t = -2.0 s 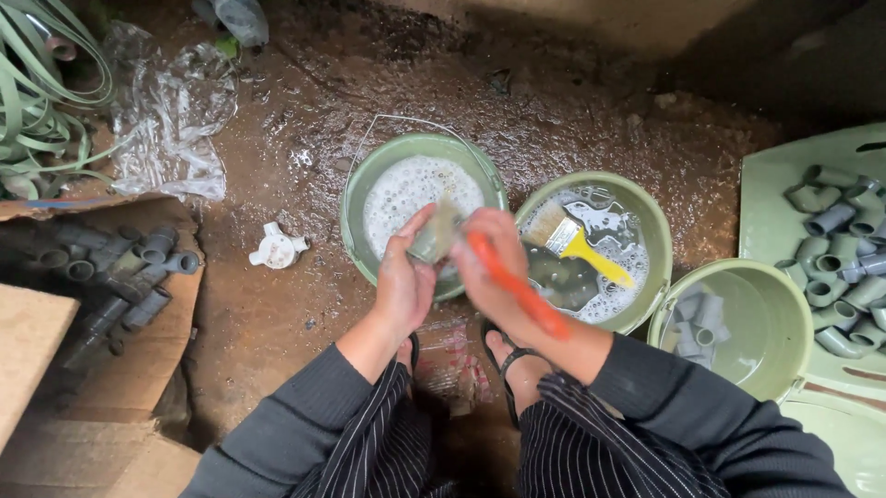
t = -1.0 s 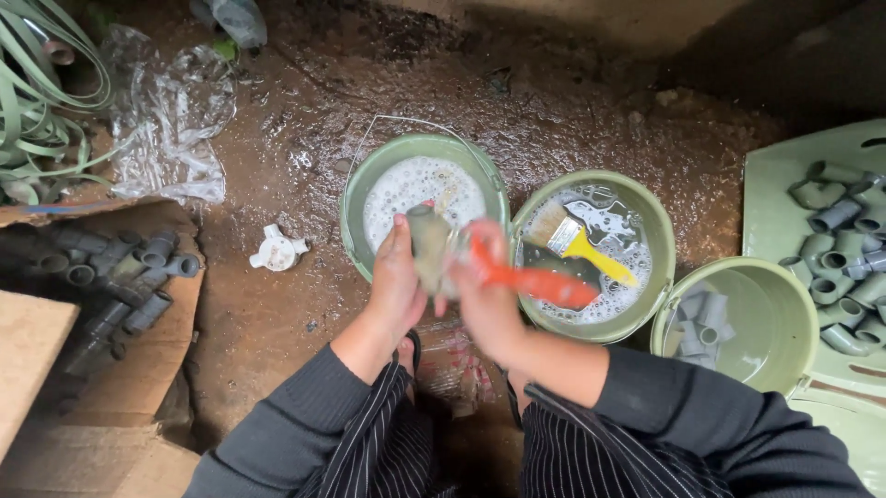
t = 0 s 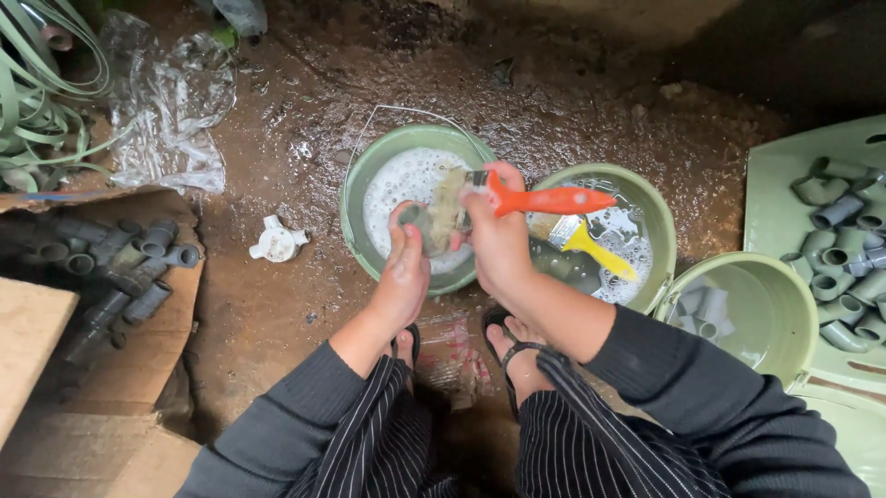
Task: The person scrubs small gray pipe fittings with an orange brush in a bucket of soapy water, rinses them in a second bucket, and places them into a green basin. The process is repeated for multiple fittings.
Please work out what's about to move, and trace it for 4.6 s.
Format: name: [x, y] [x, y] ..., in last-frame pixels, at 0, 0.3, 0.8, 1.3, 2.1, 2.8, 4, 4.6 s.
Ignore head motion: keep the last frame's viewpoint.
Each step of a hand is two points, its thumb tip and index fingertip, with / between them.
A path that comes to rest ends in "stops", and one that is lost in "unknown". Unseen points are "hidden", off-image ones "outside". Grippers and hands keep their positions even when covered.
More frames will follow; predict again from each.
wide orange-handled paintbrush: [518, 201] [509, 220] [504, 220] [522, 215] [511, 246] [499, 226] [441, 200] [441, 200]
gray pipe fitting: [417, 224] [417, 227] [417, 227] [415, 221] [403, 210] [423, 241] [370, 243] [383, 232]
left hand: [409, 222]/[419, 196] [398, 215]/[422, 193] [408, 224]/[415, 211] [414, 222]/[403, 205] [402, 219]/[383, 196] [409, 223]/[425, 204] [325, 223]/[380, 219] [352, 210]/[389, 212]
right hand: [478, 192]/[494, 172] [463, 218]/[476, 192] [451, 225]/[465, 198] [456, 234]/[464, 205] [462, 236]/[466, 201] [448, 231]/[446, 197] [431, 245]/[433, 223] [477, 198]/[468, 198]

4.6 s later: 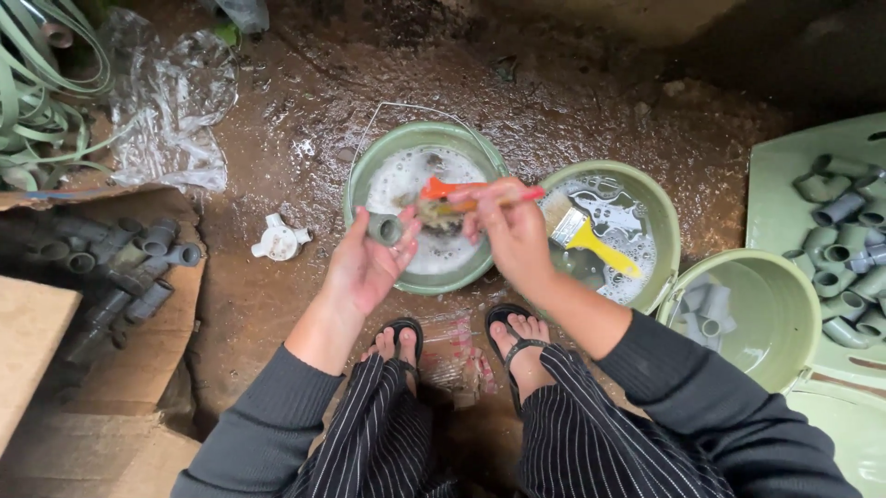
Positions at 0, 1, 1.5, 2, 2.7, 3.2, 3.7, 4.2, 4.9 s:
narrow yellow brush with red tip: [478, 205] [450, 247] [501, 197] [476, 252] [482, 276] [483, 240] [486, 241] [492, 266] [499, 240]
gray pipe fitting: [386, 230] [387, 207] [389, 217] [396, 213] [428, 260] [427, 239] [416, 242] [416, 241] [424, 237]
left hand: [355, 207]/[393, 209] [387, 201]/[402, 188] [358, 205]/[403, 199] [413, 219]/[409, 199] [433, 273]/[450, 243] [442, 259]/[448, 217] [430, 259]/[432, 224] [411, 247]/[427, 232] [437, 256]/[445, 220]
right hand: [481, 195]/[472, 195] [432, 252]/[419, 248] [488, 205]/[481, 202] [484, 268]/[464, 271] [496, 284]/[463, 289] [470, 250]/[455, 241] [479, 251]/[464, 239] [520, 274]/[463, 264] [490, 250]/[476, 232]

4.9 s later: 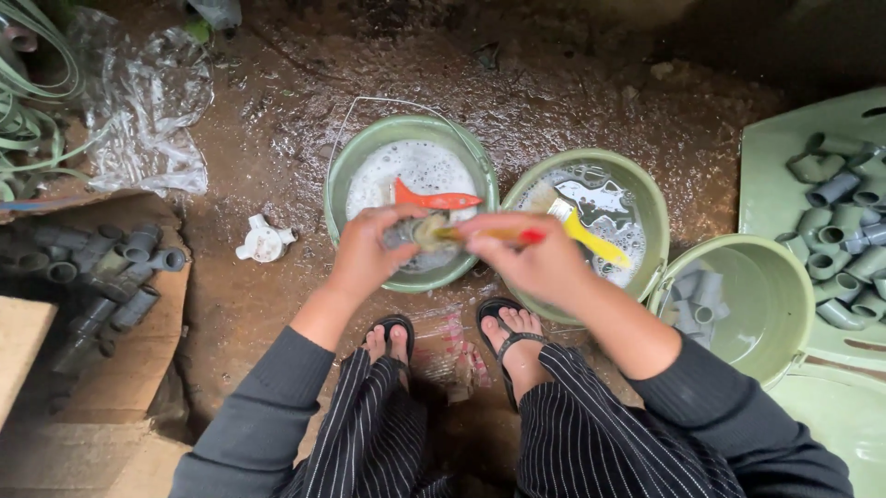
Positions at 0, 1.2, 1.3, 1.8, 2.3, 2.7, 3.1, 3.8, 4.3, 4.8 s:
wide orange-handled paintbrush: [418, 199] [418, 199] [404, 196] [449, 177] [458, 199] [453, 218] [449, 218] [430, 247] [454, 204] [445, 201]
narrow yellow brush with red tip: [479, 234] [407, 171] [434, 236] stops
gray pipe fitting: hidden hidden hidden hidden [395, 200] [393, 202] [395, 214] [384, 220] [395, 226] [397, 227]
left hand: [420, 251]/[425, 214] [421, 245]/[417, 238] [417, 253]/[410, 236] [399, 240]/[397, 246] [402, 194]/[386, 166] [390, 187]/[404, 192] [390, 199]/[400, 213] [352, 190]/[398, 207] [362, 194]/[393, 210] [367, 188]/[401, 209]
right hand: [469, 245]/[453, 227] [420, 210]/[435, 157] [428, 235]/[423, 194] [484, 189]/[498, 186] [489, 223]/[476, 220] [477, 229]/[466, 226] [471, 244]/[457, 242] [453, 269]/[442, 270] [492, 225]/[476, 215] [465, 272]/[448, 262]

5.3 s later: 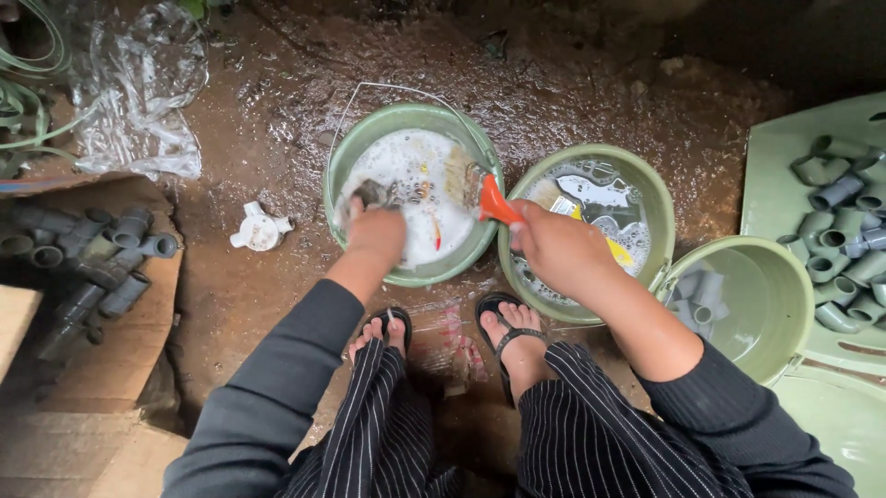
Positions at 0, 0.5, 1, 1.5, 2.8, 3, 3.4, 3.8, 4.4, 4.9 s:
wide orange-handled paintbrush: [491, 199] [462, 210] [463, 222] [469, 225] [450, 244] [456, 226] [487, 181] [482, 188] [459, 220] [406, 214]
gray pipe fitting: [368, 198] [401, 208] [406, 215] [403, 212] [379, 207] [379, 203] [376, 193] [386, 211] [378, 213] [355, 221]
left hand: [390, 234]/[392, 239] [408, 187]/[420, 172] [393, 204]/[418, 193] [404, 202]/[419, 195] [383, 196]/[388, 197] [384, 192]/[389, 192] [377, 185]/[381, 170] [375, 193]/[389, 184] [358, 194]/[390, 181] [324, 186]/[368, 187]
right hand: [514, 231]/[511, 215] [487, 245]/[455, 209] [494, 251]/[473, 233] [482, 258]/[469, 248] [473, 255]/[453, 235] [473, 237]/[457, 216] [496, 204]/[482, 183] [489, 213]/[470, 198] [482, 214]/[464, 206] [421, 228]/[422, 232]

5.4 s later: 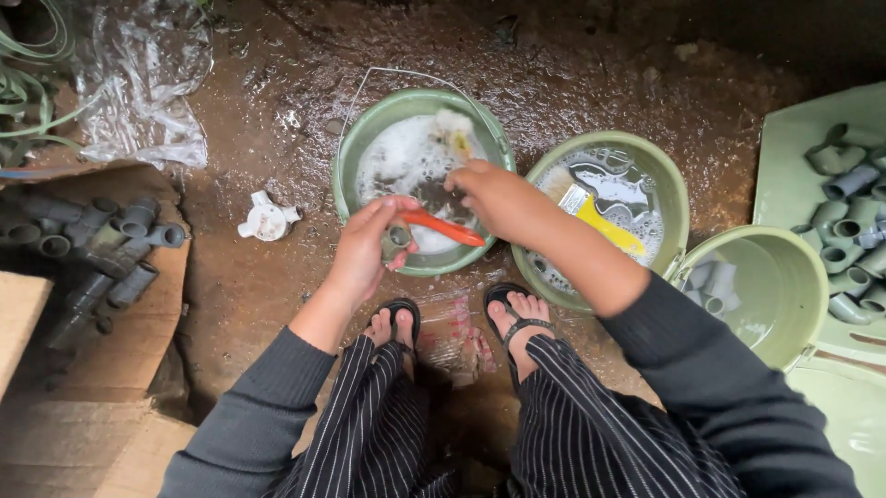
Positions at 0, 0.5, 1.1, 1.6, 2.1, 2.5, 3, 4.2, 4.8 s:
narrow yellow brush with red tip: [462, 152] [464, 238] [460, 200] [467, 231] [472, 219] [455, 222] [469, 207] [482, 185] [459, 209]
gray pipe fitting: [396, 238] [418, 231] [408, 194] [399, 195] [389, 197] [417, 200] [402, 186] [410, 199] [415, 206]
left hand: [389, 200]/[415, 206] [414, 198]/[435, 199] [388, 168]/[408, 157] [420, 192]/[444, 188] [355, 173]/[401, 173] [394, 181]/[441, 176] [378, 171]/[422, 162] [383, 186]/[429, 183] [395, 187]/[434, 185]
right hand: [467, 203]/[451, 190] [508, 248]/[478, 233] [480, 224]/[474, 205] [481, 234]/[468, 231] [502, 233]/[479, 221] [482, 241]/[463, 227] [481, 223]/[464, 191] [507, 197]/[486, 180] [490, 218]/[465, 200]

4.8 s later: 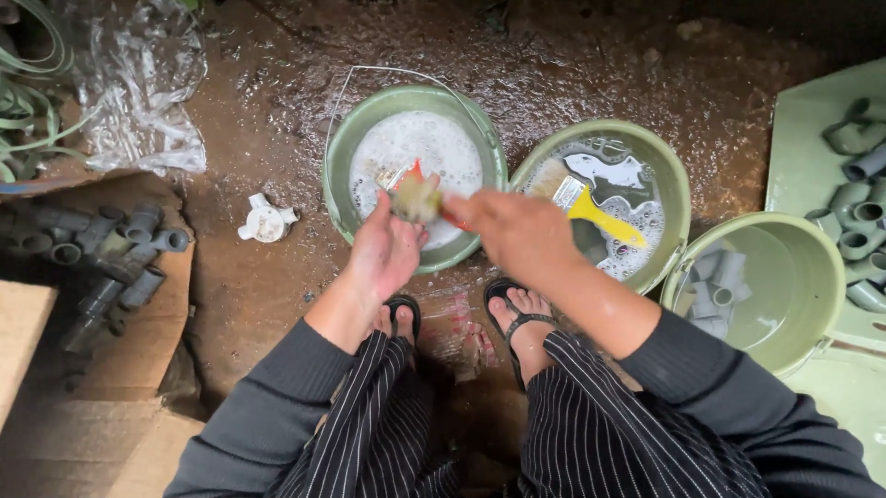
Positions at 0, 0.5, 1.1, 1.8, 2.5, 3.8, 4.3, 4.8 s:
wide orange-handled paintbrush: [413, 180] [413, 180] [413, 180] [413, 180] [450, 141] [507, 190] [514, 200] [481, 244]
narrow yellow brush with red tip: [446, 208] [478, 186] [476, 195] [493, 122] [472, 177] hidden hidden hidden
gray pipe fitting: hidden hidden hidden hidden hidden [398, 180] [414, 199] [400, 194]
left hand: [382, 187]/[424, 183] [410, 174]/[422, 184] [440, 231]/[429, 195] [513, 285]/[503, 194] [403, 229]/[400, 225] [397, 178]/[397, 153] [421, 202]/[422, 184] [402, 191]/[417, 171]
right hand: [478, 216]/[451, 198] [500, 203]/[491, 193] [499, 214]/[479, 182] [519, 166]/[498, 114] [463, 139]/[463, 133] [472, 156]/[470, 143] [472, 167]/[469, 160] [423, 232]/[422, 211]

